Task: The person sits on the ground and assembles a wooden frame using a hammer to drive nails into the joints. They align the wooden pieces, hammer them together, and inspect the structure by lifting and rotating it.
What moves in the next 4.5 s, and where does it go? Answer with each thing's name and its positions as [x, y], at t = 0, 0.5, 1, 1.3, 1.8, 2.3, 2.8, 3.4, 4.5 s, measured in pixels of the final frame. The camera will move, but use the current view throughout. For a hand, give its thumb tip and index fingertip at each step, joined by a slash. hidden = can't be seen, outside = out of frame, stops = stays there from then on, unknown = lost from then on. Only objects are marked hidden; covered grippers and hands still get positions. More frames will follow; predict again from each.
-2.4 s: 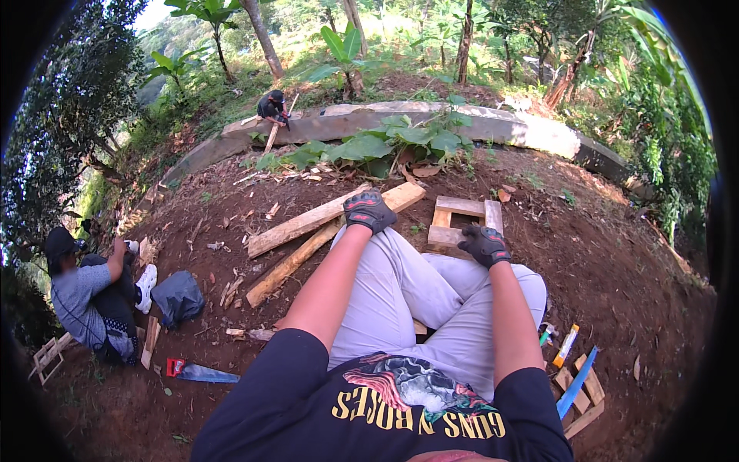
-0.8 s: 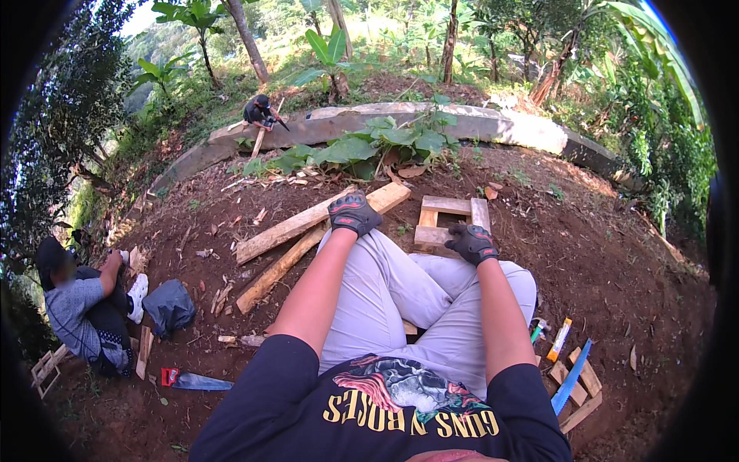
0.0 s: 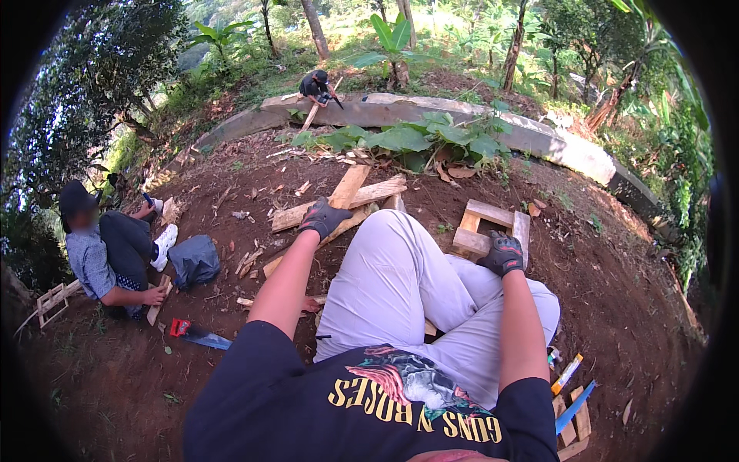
square wooden frame: [492, 233] [514, 204] [535, 219] [484, 250] [427, 290] [419, 300] [420, 290] [448, 301] [444, 268]
short wooden plank: [344, 194] [325, 256] stops
left hand: [350, 216]/[326, 205] [332, 267]/[309, 260] [451, 176]/[475, 190] [440, 192]/[462, 212] [407, 235]/[425, 239] [426, 248]/[442, 260] [429, 240]/[444, 256] [431, 225]/[426, 234] [383, 178]/[402, 190]
right hand: [479, 264]/[493, 233] [526, 222]/[530, 212] [534, 286]/[551, 254] [508, 331]/[495, 283] [476, 298]/[472, 274] [460, 311]/[466, 278] [459, 298]/[458, 270] [537, 345]/[484, 340] [441, 358]/[507, 312]

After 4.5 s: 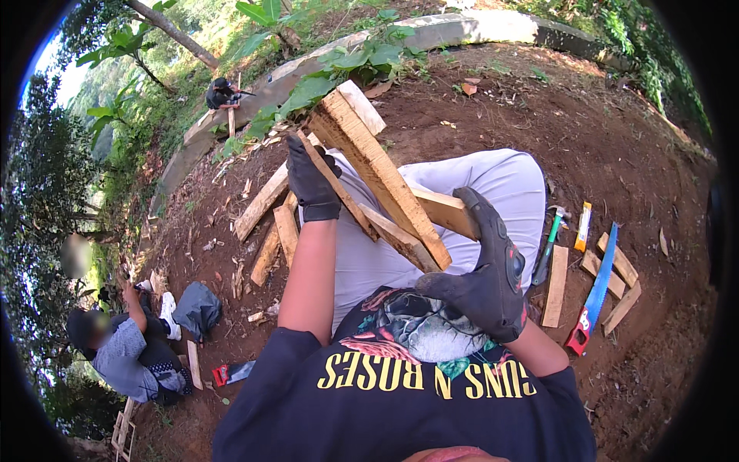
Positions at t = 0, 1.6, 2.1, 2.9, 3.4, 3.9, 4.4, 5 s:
square wooden frame: [383, 185] [318, 174] [327, 147] [340, 159] [364, 148] [390, 137] [423, 137] [428, 202]
left hand: [286, 138]/[313, 138] [292, 158]/[327, 141] [308, 136]/[352, 121] [319, 146]/[370, 131] [302, 158]/[344, 134] [304, 157]/[335, 140] [323, 160]/[345, 140] [417, 251]/[391, 181]
right hand: [418, 276]/[466, 194] [382, 269]/[416, 213] [375, 236]/[410, 168] [350, 234]/[375, 165] [381, 208]/[408, 143] [442, 169]/[468, 108] [491, 144]/[506, 100] [452, 254]/[453, 210]

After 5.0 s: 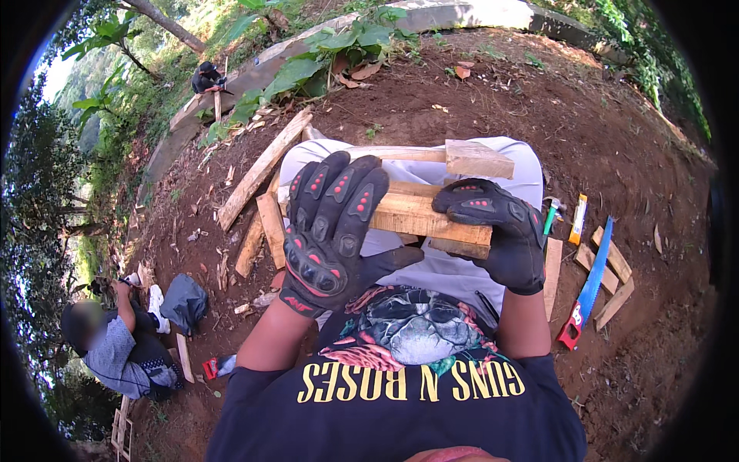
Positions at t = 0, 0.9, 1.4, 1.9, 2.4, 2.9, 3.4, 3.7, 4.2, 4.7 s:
square wooden frame: [416, 196] [414, 188] [421, 164] [427, 148] [414, 130] [413, 125] [414, 124] [411, 121] [413, 153] [397, 210]
left hand: [403, 248]/[374, 174] [429, 236]/[415, 181] [442, 196]/[415, 153] [436, 176]/[421, 135] [437, 125]/[418, 82] [443, 125]/[417, 75] [440, 122]/[412, 67] [435, 117]/[405, 63] [409, 187]/[401, 150] [393, 264]/[398, 233]
right hand: [442, 252]/[444, 206] [457, 238]/[483, 190] [479, 196]/[490, 162] [500, 182]/[496, 154] [461, 122]/[484, 111] [439, 133]/[477, 101] [466, 126]/[478, 101] [462, 120]/[473, 98] [458, 199]/[467, 157] [457, 260]/[457, 232]

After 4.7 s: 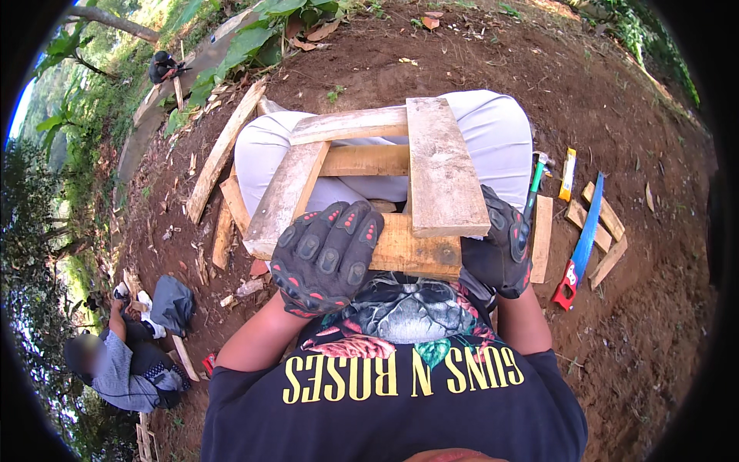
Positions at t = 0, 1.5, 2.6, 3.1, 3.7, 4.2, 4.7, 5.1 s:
square wooden frame: [369, 187] [315, 146] [296, 171] [322, 180] [357, 159] [357, 170] [341, 185] [354, 194]
left hand: [371, 251]/[373, 217] [333, 208]/[318, 148] [347, 230]/[331, 165] [307, 224]/[254, 145] [269, 186]/[261, 133] [308, 197]/[296, 144] [358, 243]/[346, 183] [333, 258]/[348, 218]
right hand: [443, 236]/[442, 206] [323, 243]/[319, 152] [349, 237]/[350, 171] [400, 250]/[423, 165] [439, 226]/[459, 150] [409, 246]/[406, 171] [384, 247]/[375, 192] [410, 263]/[405, 213]

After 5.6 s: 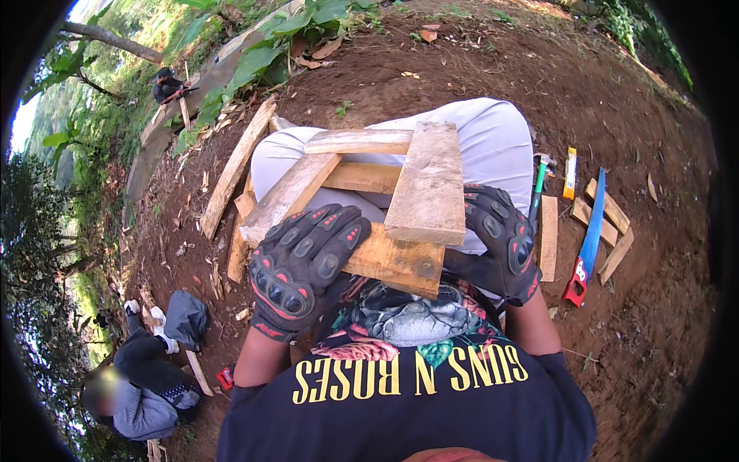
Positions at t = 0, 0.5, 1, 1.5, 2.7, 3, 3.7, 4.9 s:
square wooden frame: [364, 202] [361, 201] [363, 191] [361, 196] [379, 171] [392, 162] [388, 158] [401, 188]
left hand: [348, 266]/[360, 229] [349, 257]/[363, 222] [351, 251]/[370, 210] [355, 258]/[354, 203] [298, 209]/[276, 151] [310, 196]/[285, 142] [308, 187]/[290, 139] [299, 211]/[330, 177]
right hand: [445, 252]/[449, 211] [447, 265]/[444, 228] [448, 248]/[456, 209] [434, 249]/[424, 205] [444, 217]/[457, 167] [461, 236]/[472, 162] [449, 213]/[461, 160] [510, 174]/[465, 166]

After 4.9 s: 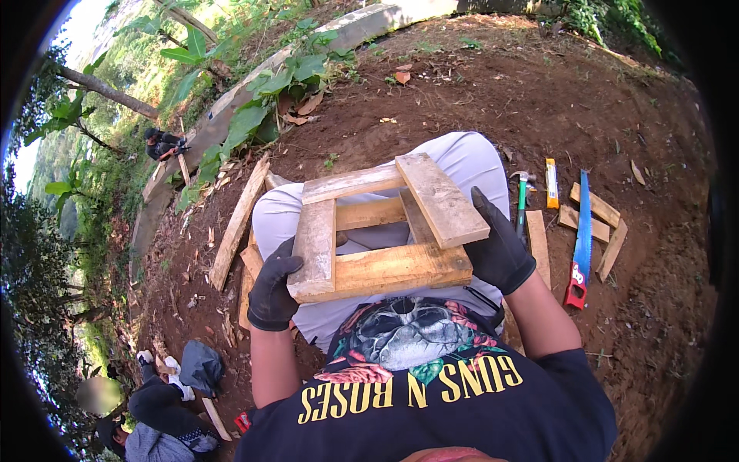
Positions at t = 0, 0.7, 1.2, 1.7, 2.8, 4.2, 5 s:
square wooden frame: [381, 229] [373, 200] [374, 204] [377, 198] [369, 207] [366, 133] [352, 141]
left hand: [296, 258]/[321, 226] [320, 274]/[312, 209] [232, 170]/[276, 164] [295, 142]/[306, 135] [291, 153]/[299, 145] [288, 172]/[273, 175] [291, 171]/[277, 178]
right hand: [477, 199]/[439, 199] [462, 215]/[441, 205] [461, 220]/[440, 205] [453, 219]/[440, 191] [438, 237]/[426, 197] [393, 138]/[404, 129] [369, 134]/[384, 112]

